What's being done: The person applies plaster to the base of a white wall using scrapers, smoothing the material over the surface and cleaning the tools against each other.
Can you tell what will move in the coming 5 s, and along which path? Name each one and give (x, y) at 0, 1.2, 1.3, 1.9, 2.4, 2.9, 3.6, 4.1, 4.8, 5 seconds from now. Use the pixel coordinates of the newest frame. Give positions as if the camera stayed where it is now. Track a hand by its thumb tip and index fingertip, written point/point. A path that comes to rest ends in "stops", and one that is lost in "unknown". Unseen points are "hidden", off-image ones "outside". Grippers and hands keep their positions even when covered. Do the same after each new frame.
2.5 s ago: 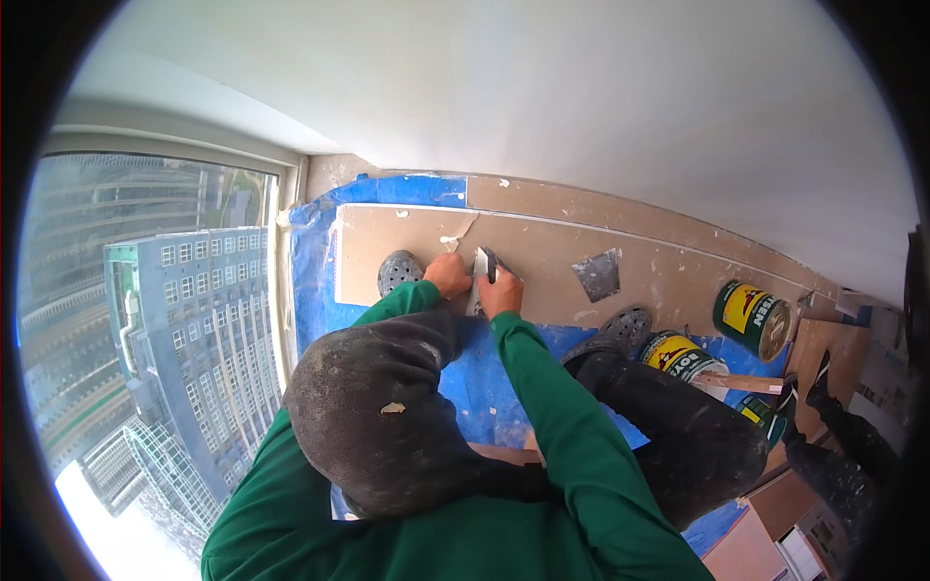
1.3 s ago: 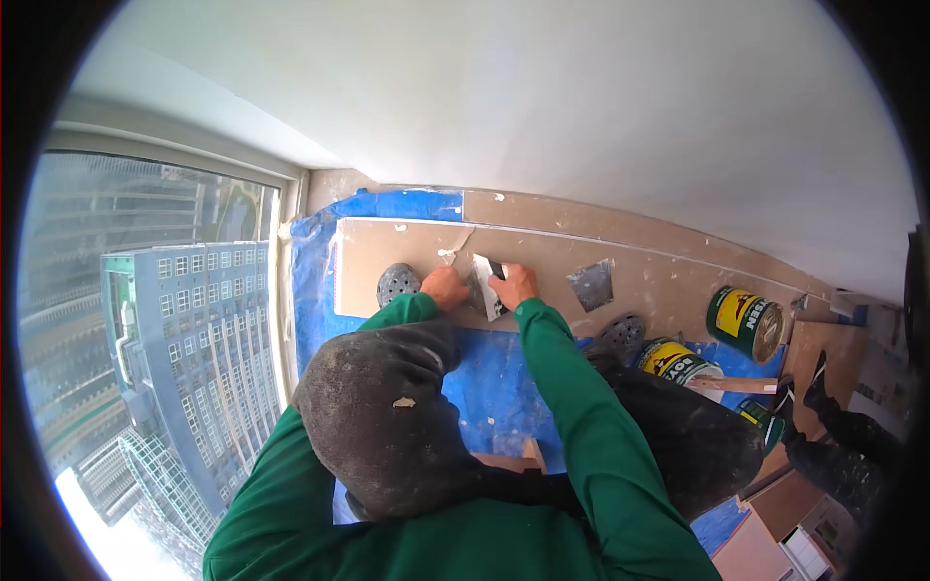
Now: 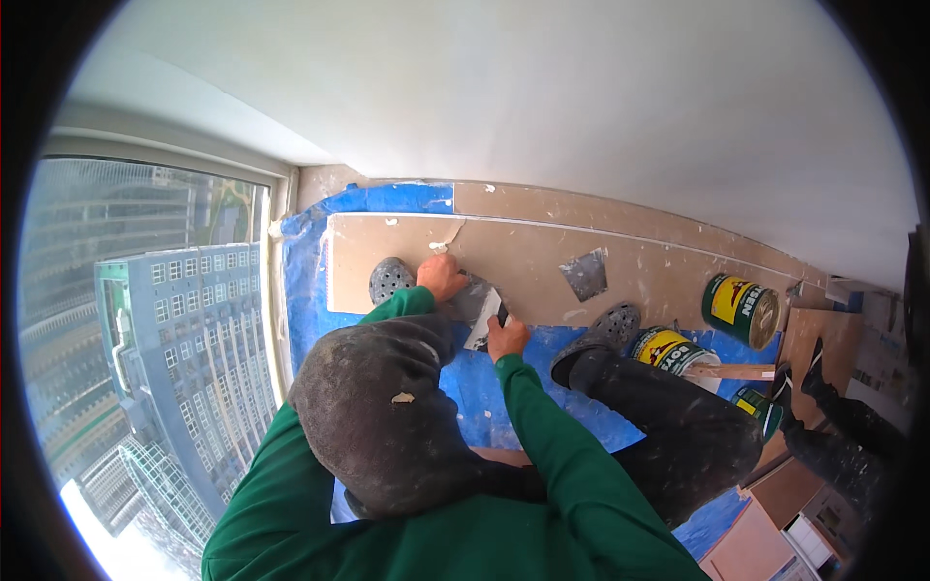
dark plaster-coated scraper blade: (487, 318) (534, 312) (526, 314) (496, 303) (499, 300) (487, 292) (519, 309) (489, 302) (499, 298) (515, 301)
gray metal scraper blade: (471, 299) (457, 272) (459, 274) (476, 277) (478, 276) (475, 270) (480, 287) (469, 296) (464, 289) (442, 249)
left hand: (461, 276)/(452, 272) (448, 278)/(449, 266) (445, 274)/(442, 262) (462, 281)/(451, 282) (466, 281)/(454, 282) (459, 282)/(453, 282) (465, 289)/(460, 287) (468, 284)/(457, 284) (457, 266)/(454, 272) (438, 225)/(433, 227)
right hand: (495, 314)/(504, 305) (549, 305)/(558, 304) (539, 307)/(555, 299) (505, 297)/(517, 293) (503, 292)/(512, 281) (488, 284)/(496, 279) (530, 302)/(540, 292) (496, 296)/(506, 288) (515, 288)/(518, 288) (538, 293)/(529, 289)

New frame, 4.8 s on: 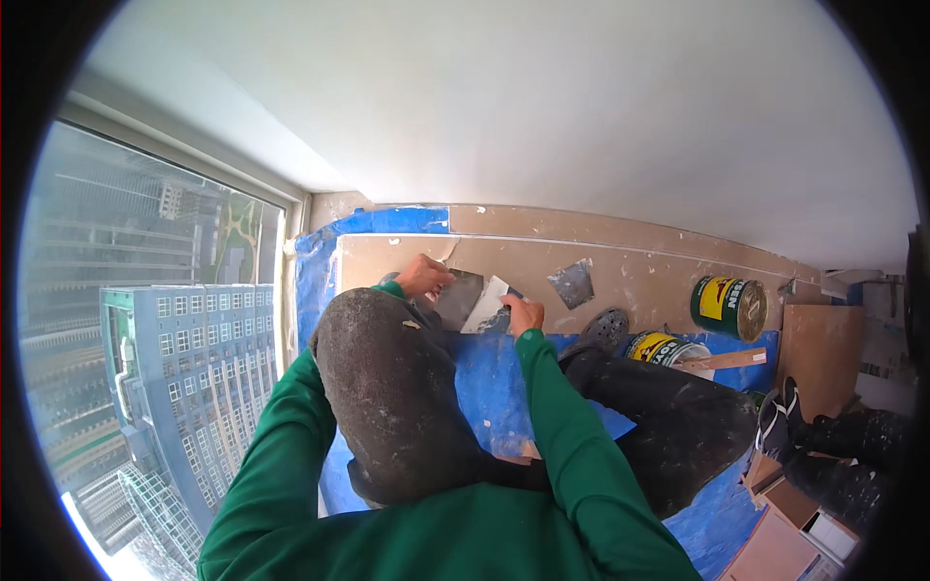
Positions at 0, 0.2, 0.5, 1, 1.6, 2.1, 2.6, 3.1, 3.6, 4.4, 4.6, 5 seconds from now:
dark plaster-coated scraper blade: (491, 308) (505, 305) (489, 324) (508, 264) (431, 252) (384, 217) (384, 244) (443, 243) (484, 290) stops
gray metal scraper blade: (458, 299) (435, 256) (430, 275) (493, 298) (536, 314) (536, 316) (537, 314) (540, 309) (537, 322) (495, 286) (508, 301) (503, 320)
left hand: (451, 278)/(448, 284) (431, 234)/(427, 238) (447, 244)/(438, 244) (466, 290)/(473, 304) (415, 249)/(415, 253) (373, 223)/(371, 221) (374, 256)/(374, 255) (429, 237)/(429, 234) (470, 293)/(460, 295) (467, 294)/(449, 292) stops
right hand: (505, 298)/(509, 299) (525, 296)/(517, 294) (510, 305)/(497, 276) (530, 265)/(528, 259) (538, 315)/(566, 310) (536, 316)/(546, 311) (537, 315)/(545, 312) (542, 310)/(551, 307) (540, 317)/(545, 316) (492, 290)/(502, 295) (505, 302)/(513, 308) (503, 318)/(509, 327)

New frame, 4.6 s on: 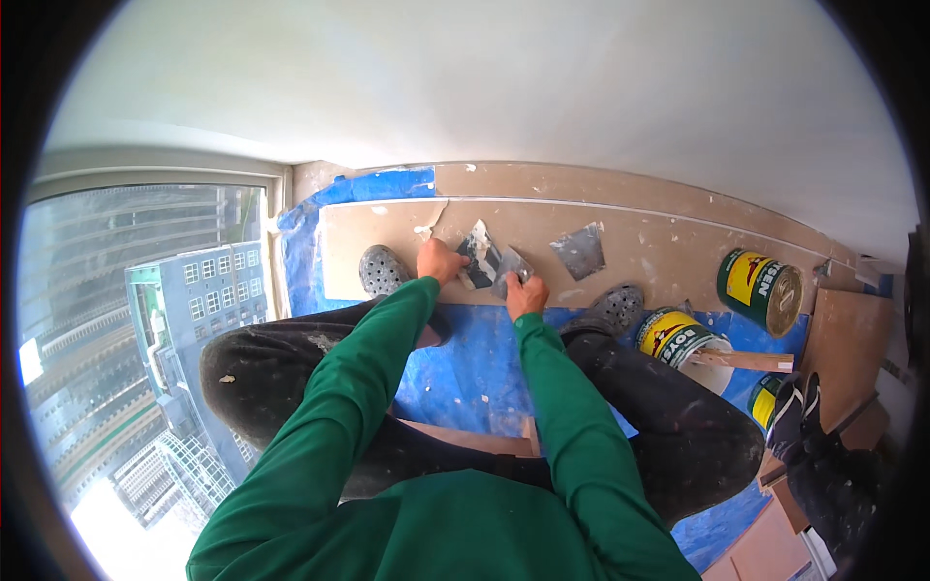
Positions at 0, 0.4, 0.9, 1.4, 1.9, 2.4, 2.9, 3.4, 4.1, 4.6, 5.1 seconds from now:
dark plaster-coated scraper blade: (478, 256) (485, 256) (482, 255) (485, 272) stops
gray metal scraper blade: (511, 270) (506, 290) (513, 272) (516, 291) (505, 258) (504, 278) (501, 260) (497, 291) (504, 295) (498, 259) (504, 274)
right hand: (507, 272)/(517, 277) (505, 289)/(513, 297) (512, 273)/(520, 272) (521, 287)/(533, 284) (506, 256)/(518, 249) (505, 281)/(514, 278) (502, 262)/(514, 266) (495, 300)/(501, 298) (505, 293)/(511, 296) (499, 265)/(512, 269) (500, 273)/(514, 277)

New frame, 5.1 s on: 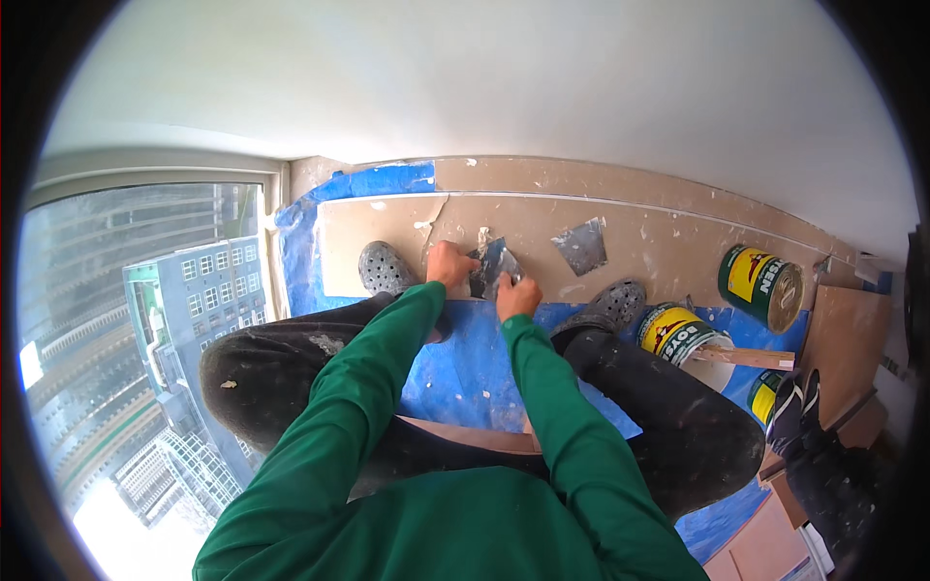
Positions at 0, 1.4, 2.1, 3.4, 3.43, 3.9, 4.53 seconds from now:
dark plaster-coated scraper blade: (485, 267) (483, 246) (473, 245) (475, 268) (475, 267) (478, 264) (444, 240)
gray metal scraper blade: (506, 269) (537, 278) (498, 248) (483, 249) (488, 254) (497, 275) (542, 249)
left hand: (477, 259)/(462, 261) (477, 249)/(466, 251) (469, 257)/(454, 264) (463, 261)/(452, 262) (464, 261)/(453, 261) (465, 259)/(454, 262) (432, 239)/(423, 248)
right hand: (502, 267)/(516, 271) (541, 274)/(548, 277) (497, 250)/(505, 256) (482, 260)/(493, 258) (487, 266)/(498, 264) (493, 275)/(503, 281) (531, 259)/(541, 254)

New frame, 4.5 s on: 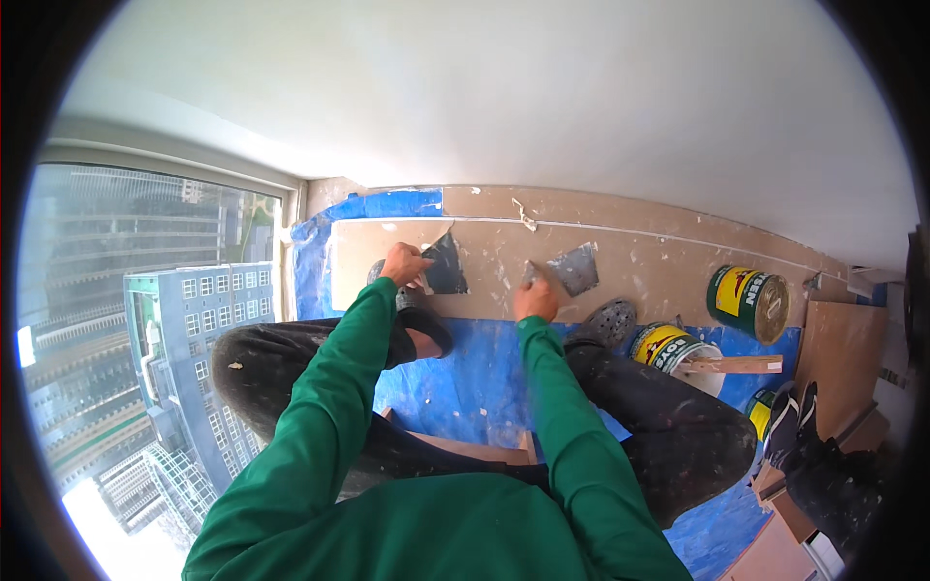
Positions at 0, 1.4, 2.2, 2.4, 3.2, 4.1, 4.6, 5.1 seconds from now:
dark plaster-coated scraper blade: (443, 266) (527, 269) (535, 310) (513, 307) (505, 295) (498, 309) (486, 283) (487, 280)
gray metal scraper blade: (535, 275) (503, 267) (487, 283) (484, 287) (482, 283) (482, 279) (476, 274) (473, 275)
left hand: (433, 265)/(424, 272) (485, 290)/(489, 287) (468, 287)/(467, 282) (471, 289)/(466, 291) stops
right hand: (525, 283)/(533, 280) (521, 267)/(519, 266) (537, 305)/(546, 308) (513, 312)/(521, 309) (496, 306)/(506, 296) (501, 309)/(509, 305) (488, 287)/(496, 283) (489, 280)/(494, 273)

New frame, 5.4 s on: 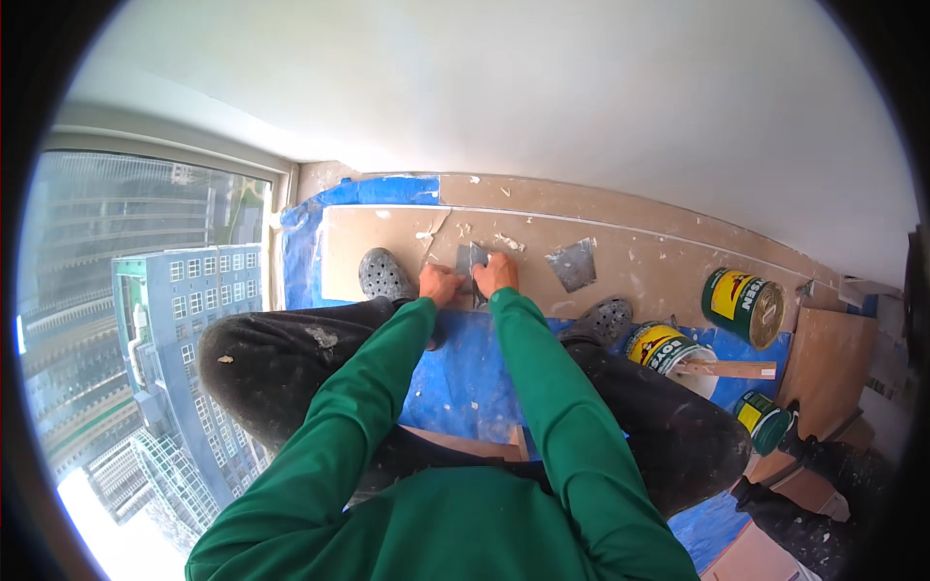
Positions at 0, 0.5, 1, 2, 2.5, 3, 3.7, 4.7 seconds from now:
dark plaster-coated scraper blade: (477, 267) (537, 289) (509, 299) (485, 274) (559, 258) (515, 303) (566, 293) (573, 293)
gray metal scraper blade: (465, 263) (458, 249) (474, 260) (464, 266) (494, 253) (487, 244) (407, 215) (402, 221)
left hand: (461, 277)/(456, 283) (442, 262)/(438, 251) (458, 265)/(452, 266) (453, 274)/(443, 279) (468, 251)/(469, 248) (472, 243)/(466, 240) (388, 237)/(386, 233) (534, 266)/(526, 265)
right hand: (480, 266)/(489, 262) (545, 280)/(552, 283) (514, 290)/(527, 282) (485, 272)/(500, 266) (571, 249)/(568, 252) (524, 290)/(530, 284) (574, 282)/(579, 289) (582, 292)/(598, 293)

